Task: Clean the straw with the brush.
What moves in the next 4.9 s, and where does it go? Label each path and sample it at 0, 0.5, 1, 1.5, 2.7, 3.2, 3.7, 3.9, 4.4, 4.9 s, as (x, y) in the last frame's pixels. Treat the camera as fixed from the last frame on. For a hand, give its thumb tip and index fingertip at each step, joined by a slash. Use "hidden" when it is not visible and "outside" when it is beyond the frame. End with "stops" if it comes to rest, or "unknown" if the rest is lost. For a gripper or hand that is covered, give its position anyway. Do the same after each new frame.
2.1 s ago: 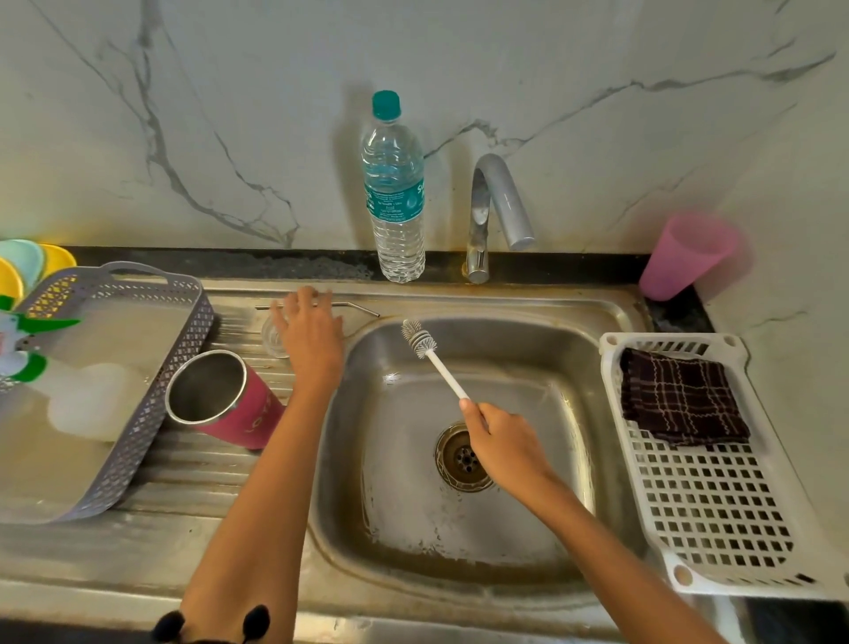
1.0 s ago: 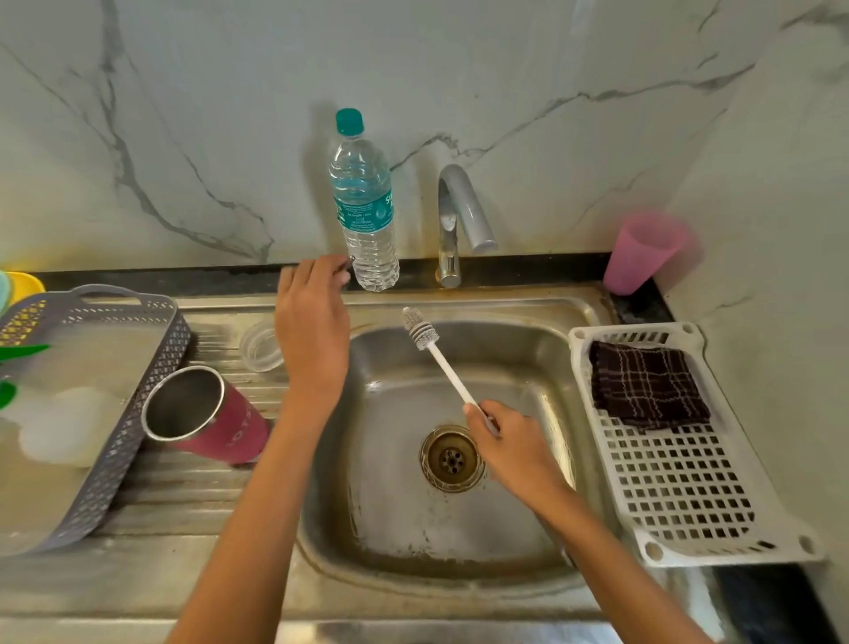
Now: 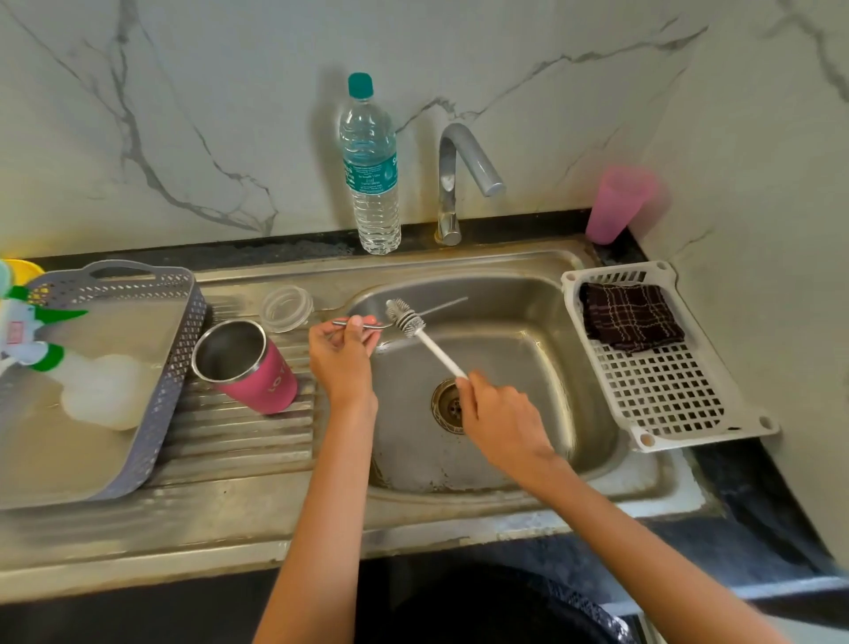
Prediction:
white bottle brush with grey handle: (467, 381) (484, 349) (505, 357) (471, 375) (454, 365) (475, 351) (516, 344) (470, 359) (497, 336) (495, 339)
bent metal straw: (402, 320) (409, 320) (412, 321) (417, 330) (421, 301) (418, 314) (399, 309) (396, 306) (360, 215) (308, 271)
left hand: (354, 320)/(345, 322) (370, 324)/(363, 323) (367, 325)/(361, 325) (373, 321)/(366, 331) (381, 313)/(376, 316) (374, 322)/(369, 320) (354, 320)/(348, 319) (356, 311)/(350, 309) (352, 222)/(355, 215) (343, 272)/(352, 263)
right hand: (457, 378)/(468, 397) (480, 347)/(486, 369) (499, 348)/(504, 370) (466, 373)/(476, 386) (451, 361)/(460, 380) (471, 347)/(479, 366) (514, 334)/(514, 357) (466, 351)/(474, 374) (494, 331)/(494, 356) (491, 336)/(492, 366)

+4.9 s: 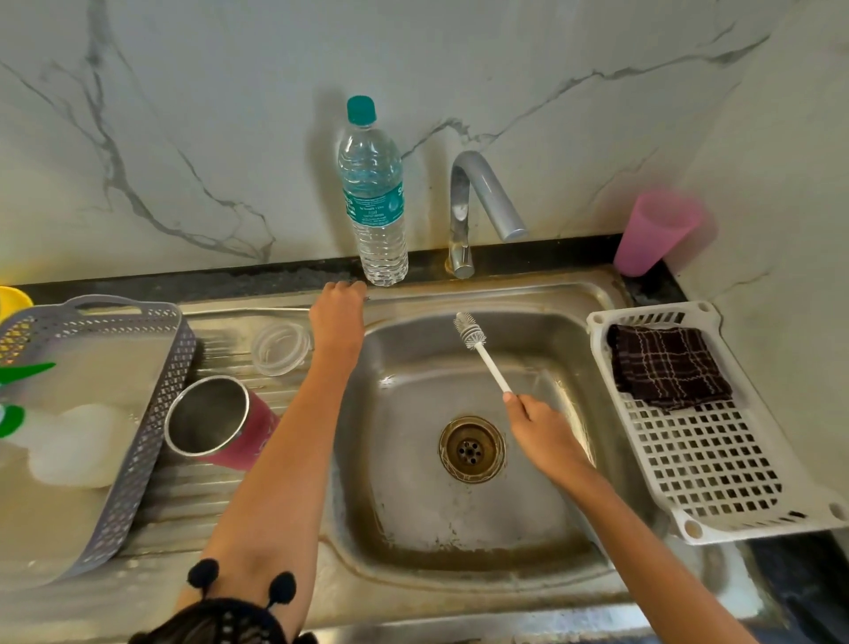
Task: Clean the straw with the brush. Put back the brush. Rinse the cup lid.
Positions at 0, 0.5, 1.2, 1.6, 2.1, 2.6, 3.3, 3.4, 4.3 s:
white bottle brush with grey handle: (512, 398) (510, 419) (540, 341) (680, 228) (838, 35) (699, 130) (696, 137) stops
bent metal straw: (305, 308) (297, 323) (304, 321) stops
left hand: (344, 309)/(353, 298) (349, 314)/(348, 308) (450, 358)/(453, 351) (511, 313)/(511, 308) (569, 244)/(567, 245) (532, 270)/(535, 273) (423, 334)/(428, 334) (399, 350)/(405, 349) (310, 382)/(320, 381)
right hand: (507, 391)/(508, 425) (502, 410)/(498, 402) (524, 351)/(521, 350) (654, 243)/(632, 252) (792, 60)/(778, 74) (682, 152)/(698, 135) (605, 210)/(605, 204) (529, 275)/(530, 272) (293, 336)/(309, 339)

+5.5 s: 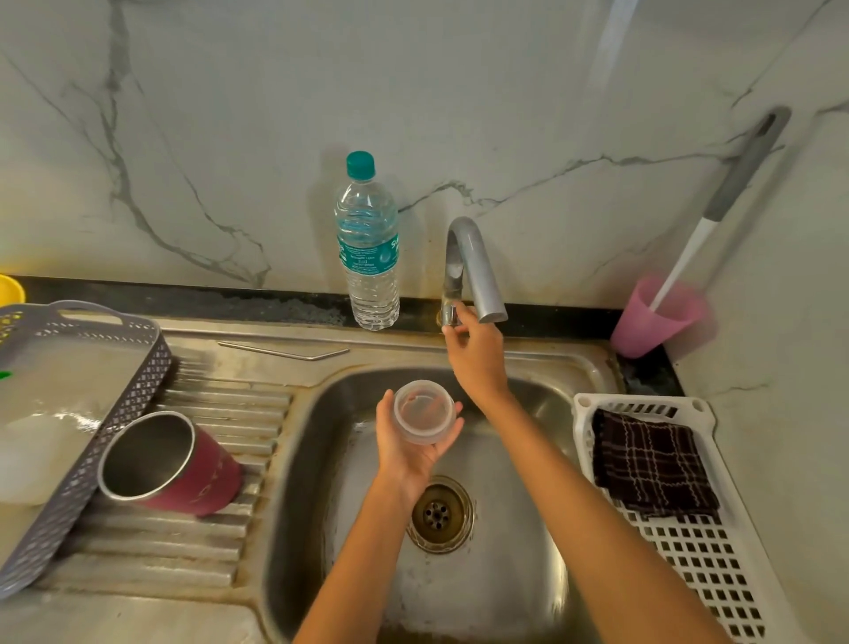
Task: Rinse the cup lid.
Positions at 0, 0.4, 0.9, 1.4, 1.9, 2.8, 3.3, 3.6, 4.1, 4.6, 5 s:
clear round plastic cup lid: (423, 410) (445, 403) (449, 397) (446, 400) (455, 406) (444, 410) (445, 406) (444, 396) (451, 397) (461, 420) (447, 411)
left hand: (399, 390)/(434, 395) (424, 381)/(453, 387) (435, 386)/(470, 397) (418, 379)/(455, 383) (436, 378)/(457, 398) (425, 383)/(450, 389) (431, 380)/(436, 387) (438, 364)/(469, 391) (437, 377)/(476, 395) (446, 387)/(463, 403) (428, 390)/(459, 399)
right hand: (446, 325)/(451, 319) (445, 334)/(448, 316) (439, 401)/(430, 409) (450, 430)/(445, 429) (476, 381)/(466, 387) (458, 379)/(440, 389) (447, 380)/(441, 394) (438, 408)/(430, 416) (448, 398)/(440, 404) (471, 382)/(454, 402) (450, 385)/(450, 395)

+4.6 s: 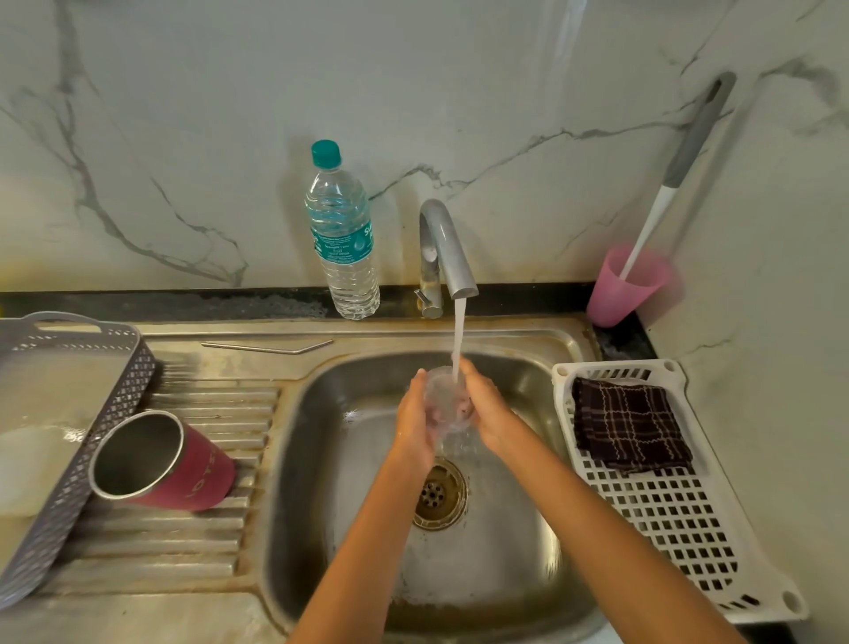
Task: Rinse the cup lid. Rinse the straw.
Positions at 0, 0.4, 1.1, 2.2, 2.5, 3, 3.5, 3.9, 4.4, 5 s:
clear round plastic cup lid: (447, 398) (433, 391) (451, 394) (441, 379) (433, 385) (467, 397) (422, 430) (353, 386) (224, 392) (231, 389)
left hand: (430, 368)/(448, 383) (413, 372)/(444, 379) (422, 383)/(453, 378) (426, 355)/(435, 358) (416, 365)/(435, 364) (472, 395)/(468, 371) (387, 407)/(399, 396) (329, 427)/(337, 421) (338, 439)/(340, 428) (337, 429)/(345, 427)
right hand: (453, 361)/(439, 381) (434, 366)/(435, 375) (444, 353)/(446, 366) (430, 366)/(437, 361) (428, 372)/(434, 360) (471, 371)/(443, 382) (409, 436)/(413, 401) (336, 413)/(350, 356) (207, 428)/(217, 367) (299, 341)/(297, 346)

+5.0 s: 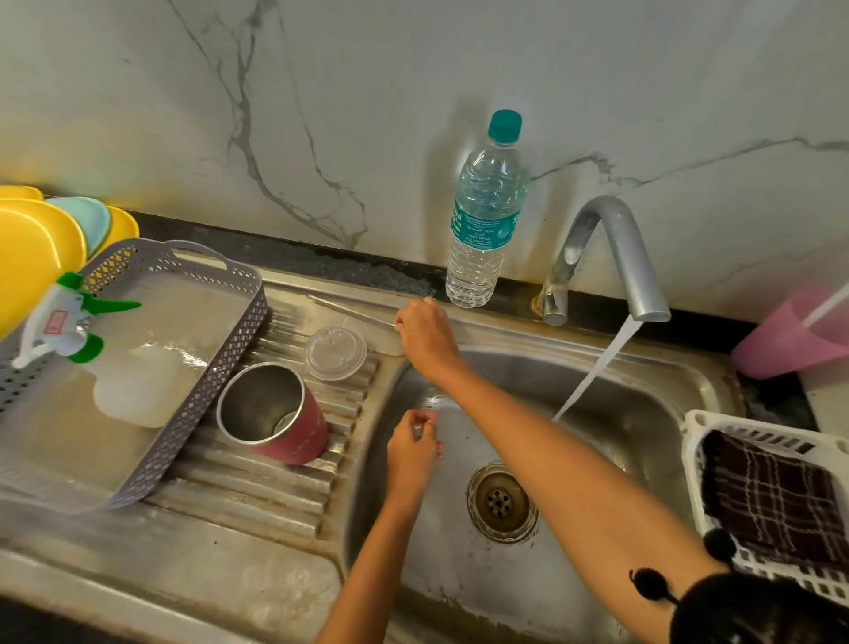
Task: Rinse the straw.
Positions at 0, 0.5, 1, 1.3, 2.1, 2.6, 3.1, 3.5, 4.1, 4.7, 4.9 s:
bent metal straw: (370, 317) (491, 352) (541, 377) (560, 390) (566, 401) (550, 406) (576, 411) (572, 413) (556, 435) (566, 417) (556, 414)
left hand: (429, 418)/(438, 418) (477, 387)/(469, 373) (538, 387)/(549, 392) (553, 398)/(569, 412) (561, 408)/(575, 422) (524, 413)/(522, 412) (558, 415)/(562, 415) (569, 389)/(569, 399) (588, 387)/(588, 379) (576, 391)/(575, 385) (572, 375)/(563, 362)
right hand: (405, 318)/(401, 322) (515, 400)/(510, 397) (545, 422)/(537, 410) (576, 375)/(564, 366) (574, 379)/(570, 368) (618, 380)/(620, 375) (577, 419)/(623, 388) (567, 425)/(581, 405) (558, 425)/(541, 427) (553, 414)/(546, 404) (543, 430)/(536, 423)

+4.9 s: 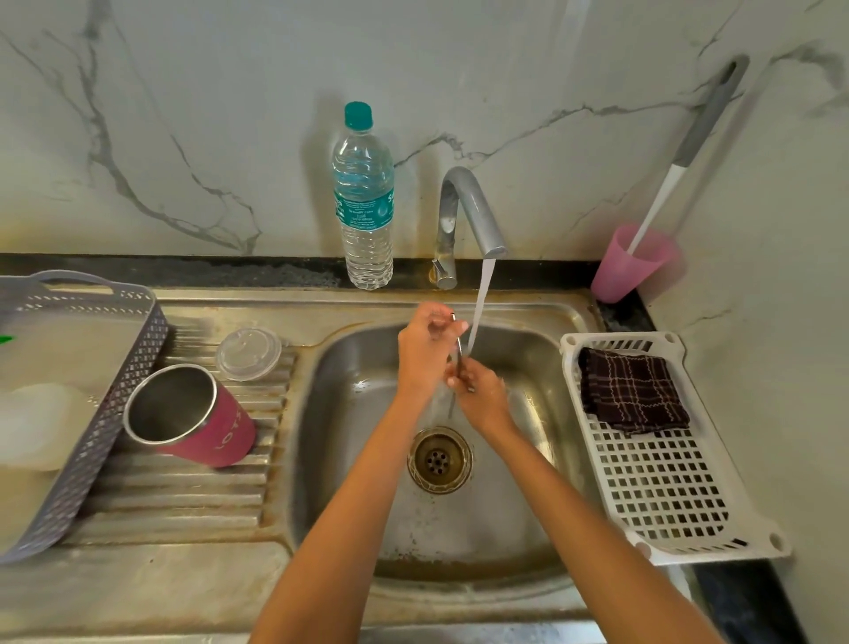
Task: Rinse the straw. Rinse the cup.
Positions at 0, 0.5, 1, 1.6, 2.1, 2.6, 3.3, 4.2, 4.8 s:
bent metal straw: (459, 361) (382, 352) (327, 306) (302, 309) stops
pink steel tumbler cup: (190, 416) (190, 416) (190, 416) (190, 416) (190, 416) (195, 416) (444, 386) (452, 368) (464, 370)
left hand: (464, 324)/(454, 314) (323, 348)/(314, 343) (302, 359)/(306, 357) (305, 373)/(312, 372) (266, 453)/(281, 478) (205, 439)/(156, 402) (439, 381)/(427, 359) (428, 339)/(442, 348) (437, 328)/(447, 339)
right hand: (454, 380)/(447, 375) (410, 370)/(405, 364) (342, 311)/(336, 308) (315, 312)/(298, 303) (257, 420)/(247, 363) (228, 437)/(219, 373) (422, 409)/(456, 355) (445, 347)/(443, 340) (451, 339)/(459, 354)

